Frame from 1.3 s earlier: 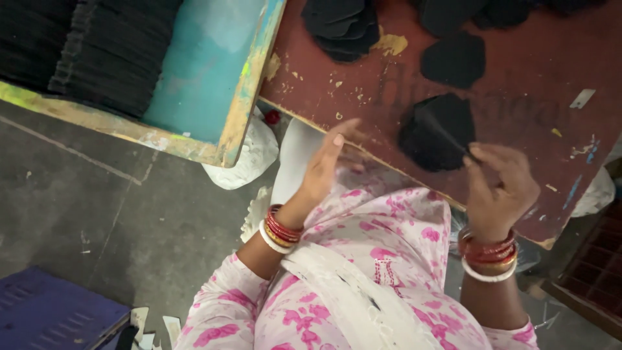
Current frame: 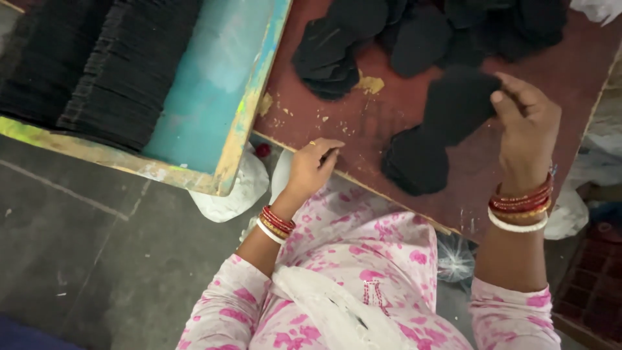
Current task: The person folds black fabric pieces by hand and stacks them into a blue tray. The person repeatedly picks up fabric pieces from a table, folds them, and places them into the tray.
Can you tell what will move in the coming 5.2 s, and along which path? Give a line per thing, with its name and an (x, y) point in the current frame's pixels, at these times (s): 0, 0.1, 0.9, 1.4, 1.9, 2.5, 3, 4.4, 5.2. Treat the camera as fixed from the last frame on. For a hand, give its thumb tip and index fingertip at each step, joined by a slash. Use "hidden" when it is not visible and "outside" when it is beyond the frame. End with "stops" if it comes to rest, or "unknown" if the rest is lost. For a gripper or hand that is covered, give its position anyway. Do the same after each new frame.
black fabric piece: (460, 102) (456, 112) (416, 149) (421, 145) (425, 150) (419, 144) (419, 144) hidden hidden
bunch of black fabric pieces: (325, 61) (325, 61) (325, 61) (333, 67) (331, 99) (335, 129) (349, 142) stops
left hand: (336, 151)/(340, 144) (334, 151)/(338, 143) (337, 97)/(330, 71) (346, 98)/(338, 51) (314, 125)/(330, 87) (333, 147)/(327, 115) (355, 170)/(349, 145) (334, 170)/(340, 146) (335, 167)/(333, 136)
right hand: (496, 95)/(500, 77) (492, 101)/(494, 83) (463, 144)/(465, 137) (418, 169)/(424, 153) (452, 166)/(457, 150) (436, 156)/(439, 147) (372, 165)/(380, 153) (417, 156)/(432, 137) (425, 160)/(445, 137)

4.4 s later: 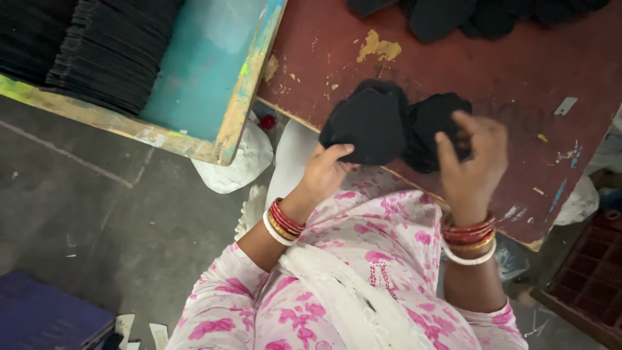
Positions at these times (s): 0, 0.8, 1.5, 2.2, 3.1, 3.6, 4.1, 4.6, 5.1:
bunch of black fabric pieces: (367, 124) (366, 123) (392, 162) (386, 147) (378, 134) (366, 160) (369, 146) (377, 132) (439, 119)
left hand: (348, 149)/(356, 123) (350, 145)/(349, 111) (373, 173)/(381, 148) (368, 153)/(366, 108) (359, 156)/(358, 119) (344, 149)/(361, 140) (342, 143)/(359, 132) (350, 143)/(357, 119) (386, 149)/(376, 125)
right hand: (439, 137)/(458, 118) (447, 143)/(472, 118) (416, 146)/(421, 125) (395, 161)/(405, 128) (463, 156)/(460, 133) (386, 173)/(398, 165) (475, 125)/(499, 104) (415, 160)/(429, 127) (461, 120)/(489, 94)

